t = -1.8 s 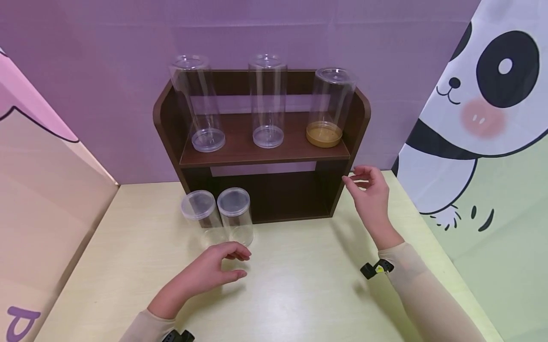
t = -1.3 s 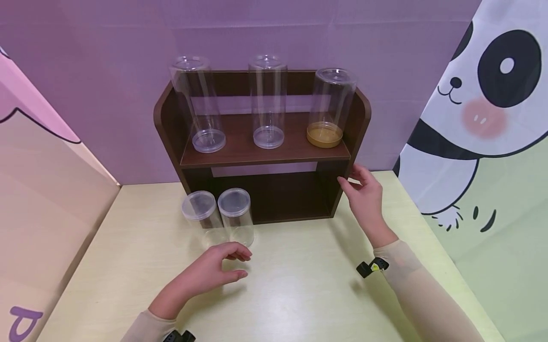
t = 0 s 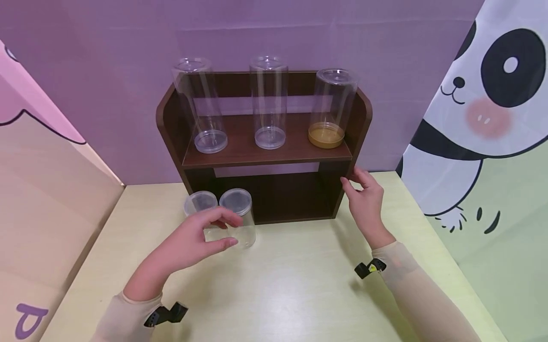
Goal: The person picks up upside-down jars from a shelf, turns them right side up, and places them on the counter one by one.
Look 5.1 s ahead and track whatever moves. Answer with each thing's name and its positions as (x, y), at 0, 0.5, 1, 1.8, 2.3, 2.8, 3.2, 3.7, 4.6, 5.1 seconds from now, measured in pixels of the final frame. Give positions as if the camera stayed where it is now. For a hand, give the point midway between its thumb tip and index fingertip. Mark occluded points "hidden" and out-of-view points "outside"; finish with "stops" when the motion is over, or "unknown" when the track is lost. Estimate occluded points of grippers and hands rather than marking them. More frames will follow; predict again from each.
tall clear plastic jar with clear lid: (201, 105) (201, 105) (201, 105) (201, 106) (203, 110) (217, 121) (226, 135) (248, 165) (277, 209) (277, 219)
left hand: (233, 230) (203, 169) (176, 91) (192, 73) (196, 78) (209, 90) (220, 107) (244, 140) (273, 191) (274, 202)
right hand: (334, 172) (334, 173) (334, 172) (333, 173) (333, 173) (333, 173) (334, 174) (334, 175) (334, 175) (328, 191)

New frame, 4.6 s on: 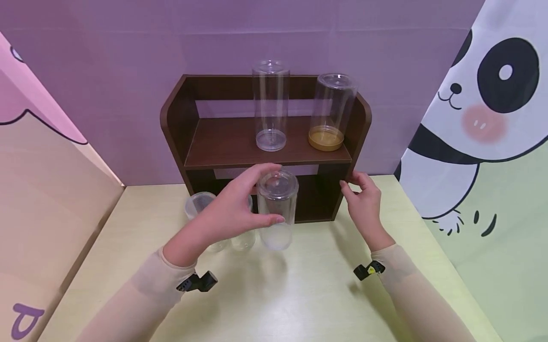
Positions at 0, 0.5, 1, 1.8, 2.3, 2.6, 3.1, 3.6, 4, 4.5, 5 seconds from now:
tall clear plastic jar with clear lid: (277, 210) (278, 220) (278, 219) (274, 220) (275, 220) (278, 219) (279, 219) (284, 219) (285, 224) (286, 231) (288, 238)
left hand: (274, 192) (275, 203) (274, 203) (257, 203) (241, 216) (242, 223) (241, 226) (249, 233) (255, 240) (266, 249) (277, 256)
right hand: (334, 178) (328, 193) (280, 237) (283, 237) (297, 221) (301, 214) (302, 211) (306, 201) (305, 198) (294, 205) (283, 214)

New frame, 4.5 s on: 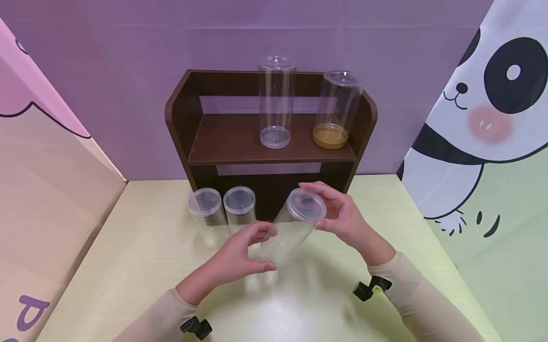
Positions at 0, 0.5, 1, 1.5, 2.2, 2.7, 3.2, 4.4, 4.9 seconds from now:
tall clear plastic jar with clear lid: (289, 229) (291, 236) (290, 237) (290, 227) (274, 211) (271, 212) stops
left hand: (268, 247) (279, 253) (281, 248) (264, 255) (253, 260) (254, 261) (254, 261) (255, 261) (251, 254)
right hand: (299, 203) (287, 211) (284, 216) (284, 206) (268, 189) (265, 193) (264, 197) stops

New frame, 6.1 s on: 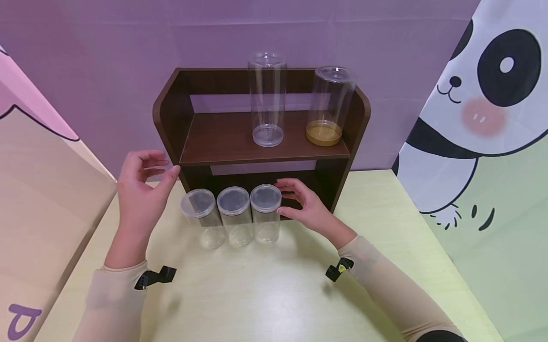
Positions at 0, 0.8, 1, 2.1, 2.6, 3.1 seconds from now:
left hand: (167, 163) (169, 147) stops
right hand: (270, 196) (275, 194) (276, 194) (277, 153) (271, 127) (264, 118)

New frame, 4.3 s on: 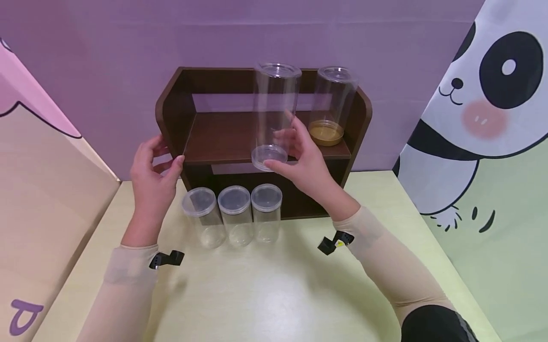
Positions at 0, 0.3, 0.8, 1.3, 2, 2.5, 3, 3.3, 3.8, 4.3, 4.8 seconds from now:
tall clear plastic jar with clear lid: (274, 117) (275, 141) (279, 171) (277, 200) (272, 222) (269, 225) (262, 230) (260, 234) (256, 232) (263, 227) (266, 224)
left hand: (172, 147) (172, 147) (172, 147) (172, 147) (169, 152) (216, 178) (258, 208) (259, 215) (248, 216) (224, 219) (221, 223)
right hand: (267, 139) (270, 161) (273, 190) (272, 216) (270, 235) (266, 238) (260, 244) (260, 246) (265, 244) (282, 229) (289, 221)

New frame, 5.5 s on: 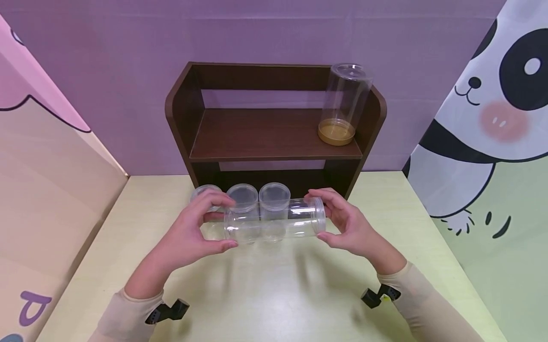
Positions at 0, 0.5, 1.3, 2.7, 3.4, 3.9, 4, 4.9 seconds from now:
tall clear plastic jar with clear lid: (276, 221) (282, 218) (285, 235) (303, 229) (309, 211) (306, 210) stops
left hand: (230, 223) (239, 231) (259, 251) (267, 253) (268, 255) stops
right hand: (305, 213) (309, 202) (294, 217) (299, 211) (304, 195) stops

